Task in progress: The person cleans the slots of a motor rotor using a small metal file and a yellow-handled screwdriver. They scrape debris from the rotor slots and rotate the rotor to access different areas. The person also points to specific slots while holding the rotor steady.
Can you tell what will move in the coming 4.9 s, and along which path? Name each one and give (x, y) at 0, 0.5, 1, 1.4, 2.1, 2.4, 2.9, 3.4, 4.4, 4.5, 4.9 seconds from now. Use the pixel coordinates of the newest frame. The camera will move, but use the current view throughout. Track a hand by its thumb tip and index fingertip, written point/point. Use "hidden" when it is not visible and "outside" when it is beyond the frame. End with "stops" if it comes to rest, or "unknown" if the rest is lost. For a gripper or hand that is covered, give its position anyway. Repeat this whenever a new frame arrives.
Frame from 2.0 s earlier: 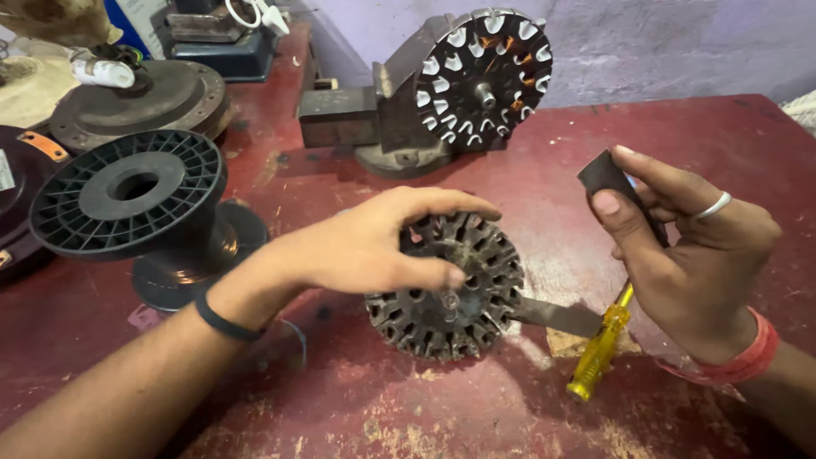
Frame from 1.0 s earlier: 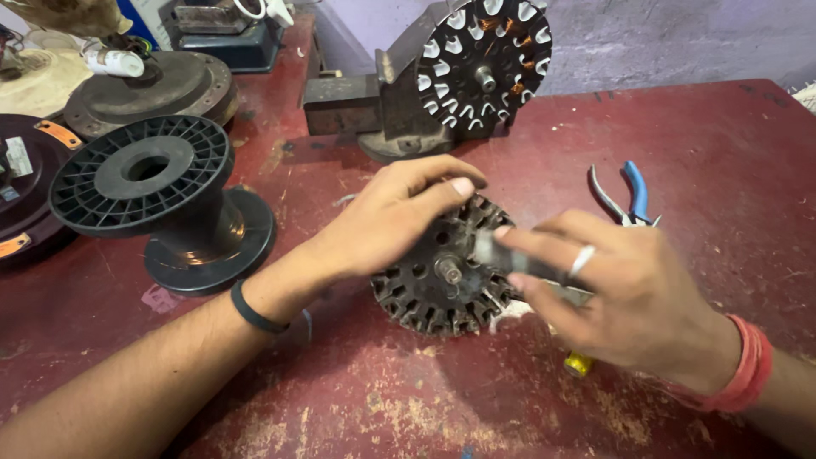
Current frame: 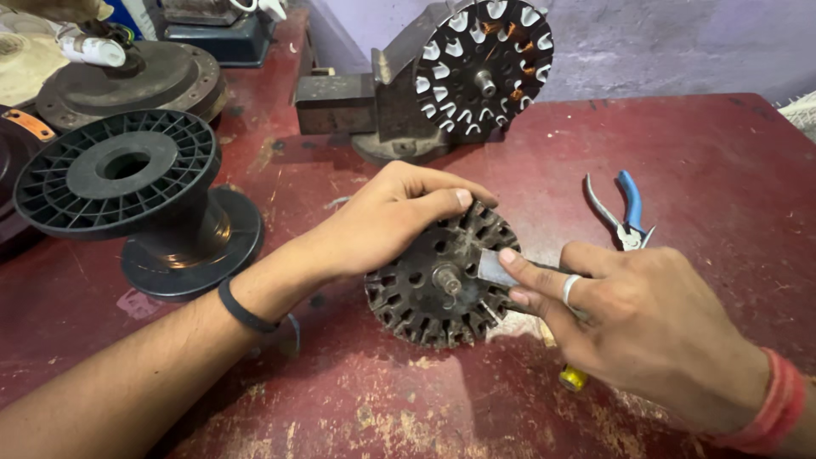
small flat metal file: (532, 274) (509, 267) (530, 275) (524, 280) (522, 277) (508, 267) (528, 269) (504, 254) (552, 234) (547, 236) (521, 245)
left hand: (461, 198)/(487, 205) (466, 204)/(487, 205) (468, 202)/(486, 203) (474, 205)/(484, 204) (473, 209)/(487, 205) (475, 209)/(488, 203) (476, 211)/(489, 202) (471, 209)/(485, 205) (491, 202)/(502, 197) (489, 204)/(500, 198) (496, 214)/(512, 212)
right hand: (515, 303)/(494, 257) (509, 298)/(489, 260) (522, 302)/(500, 261) (511, 305)/(481, 258) (516, 307)/(492, 264) (506, 300)/(487, 262) (515, 291)/(493, 250) (509, 285)/(484, 240) (553, 254)/(520, 223) (554, 257)/(522, 227) (523, 263)/(517, 235)

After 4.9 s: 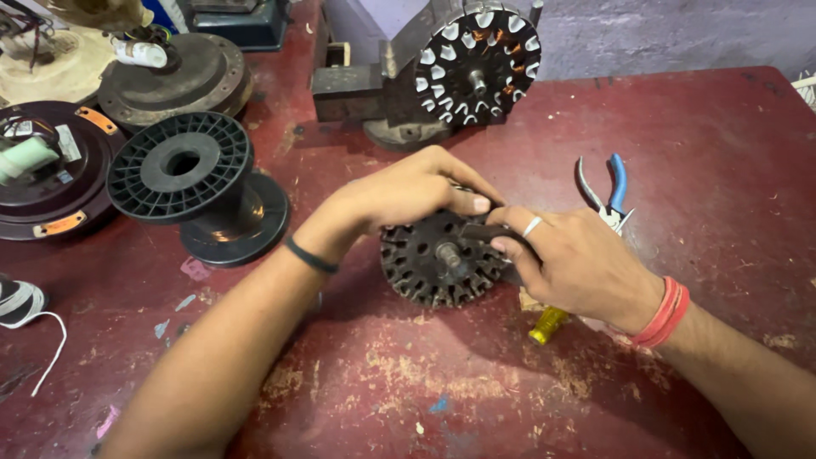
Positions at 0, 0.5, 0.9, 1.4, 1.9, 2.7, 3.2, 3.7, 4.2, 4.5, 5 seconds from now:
small flat metal file: (497, 233) (513, 227) (512, 230) (510, 222) (514, 219) (508, 233) (510, 225) (514, 218) (507, 229) (518, 251) (523, 266)
left hand: (480, 207)/(496, 203) (482, 204)/(500, 202) (485, 201)/(501, 204) (490, 187)/(503, 198) (489, 187)/(500, 196) (486, 186)/(499, 196) (489, 186)/(502, 195) (485, 190)/(497, 196) (484, 189)/(500, 198) (492, 190)/(501, 196) (492, 199)/(506, 205)
right hand: (498, 248)/(495, 225) (509, 246)/(494, 214) (504, 238)/(502, 223) (495, 222)/(506, 216) (498, 225)/(507, 221) (506, 235)/(494, 226) (494, 228)/(498, 235) (505, 224)/(495, 216) (503, 231)/(495, 232) (502, 273)/(501, 242) (528, 302)/(492, 249)

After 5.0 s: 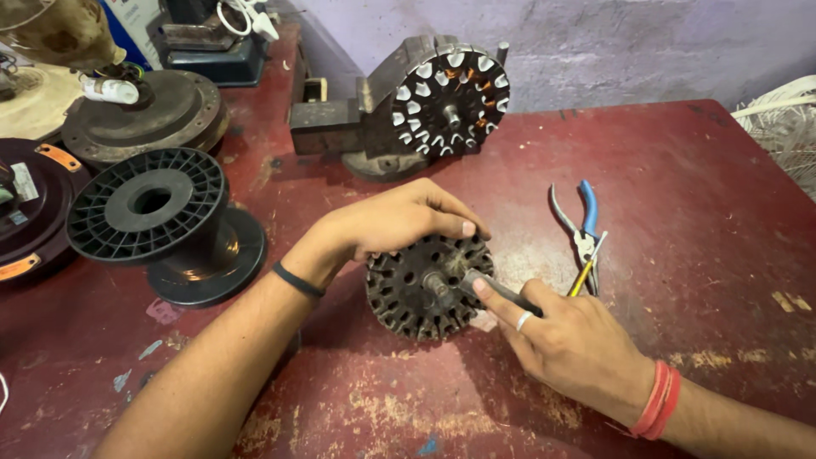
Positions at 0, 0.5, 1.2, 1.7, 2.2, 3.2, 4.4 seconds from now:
small flat metal file: (502, 295) (493, 284) (494, 288) (497, 289) (485, 284) (495, 291) (486, 281)
right hand: (509, 330)/(472, 278) (499, 322)/(469, 279) (492, 323)/(473, 281) (489, 321)/(469, 277) (482, 319)/(466, 277) (484, 313)/(467, 272) (483, 309)/(467, 272)

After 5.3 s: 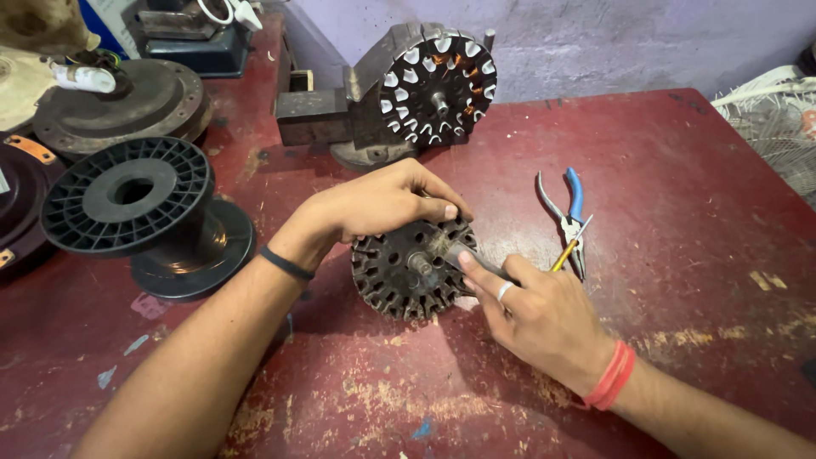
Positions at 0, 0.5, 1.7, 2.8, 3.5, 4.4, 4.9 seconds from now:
small flat metal file: (483, 266) (470, 256) (479, 258) (472, 254) (473, 255) (474, 252) (484, 268)
left hand: (453, 212)/(467, 215) (452, 212)/(466, 216) (452, 216)/(468, 217) (451, 170)/(467, 215) (460, 170)/(470, 214) stops

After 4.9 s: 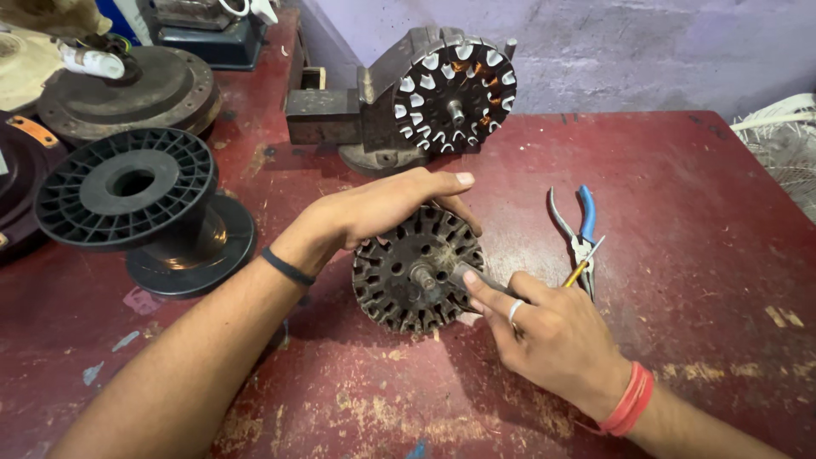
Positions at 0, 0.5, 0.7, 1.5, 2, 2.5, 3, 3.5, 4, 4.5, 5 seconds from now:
small flat metal file: (488, 284) (475, 264) (491, 278) (479, 269) (466, 262) (477, 269) (468, 263) (481, 271) (464, 259) (475, 267) (466, 260)
right hand: (483, 303)/(459, 269) (480, 295)/(458, 263) (481, 296)/(458, 260) (472, 294)/(452, 263) (465, 289)/(444, 259) (465, 291)/(448, 262) (469, 292)/(451, 264) (471, 292)/(454, 263) (463, 289)/(443, 255) (462, 290)/(445, 259) (465, 288)/(450, 259)

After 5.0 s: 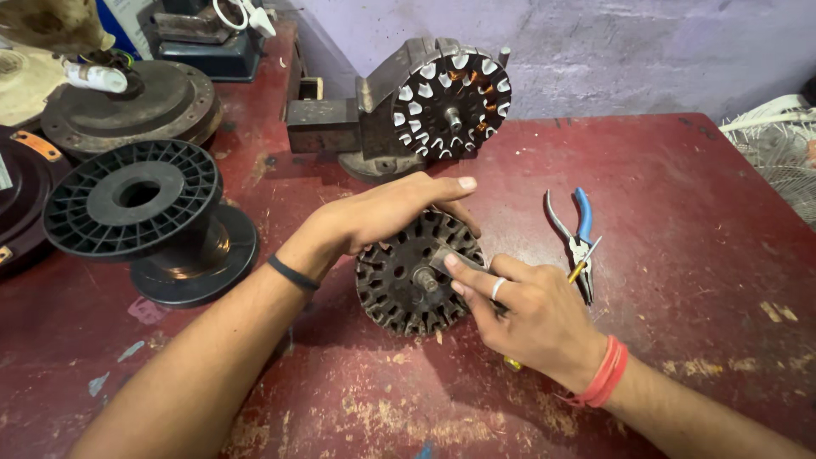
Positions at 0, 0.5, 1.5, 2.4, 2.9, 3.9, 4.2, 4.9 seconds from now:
small flat metal file: (469, 266) (481, 279) (482, 278) (469, 266) (478, 272) (571, 219) (564, 222) (498, 277)
left hand: (469, 183)/(473, 235) (472, 187)/(474, 237) (480, 185)/(478, 245) (476, 185)/(475, 237) (477, 184)/(473, 240) (451, 208)/(479, 222) (452, 209)/(477, 224) (453, 209)/(463, 217)
right hand: (469, 294)/(454, 266) (466, 296)/(451, 265) (465, 295)/(447, 259) (464, 292)/(447, 263) (469, 299)/(452, 267) (555, 229)/(551, 190) (551, 238)/(546, 197) (503, 286)/(493, 266)

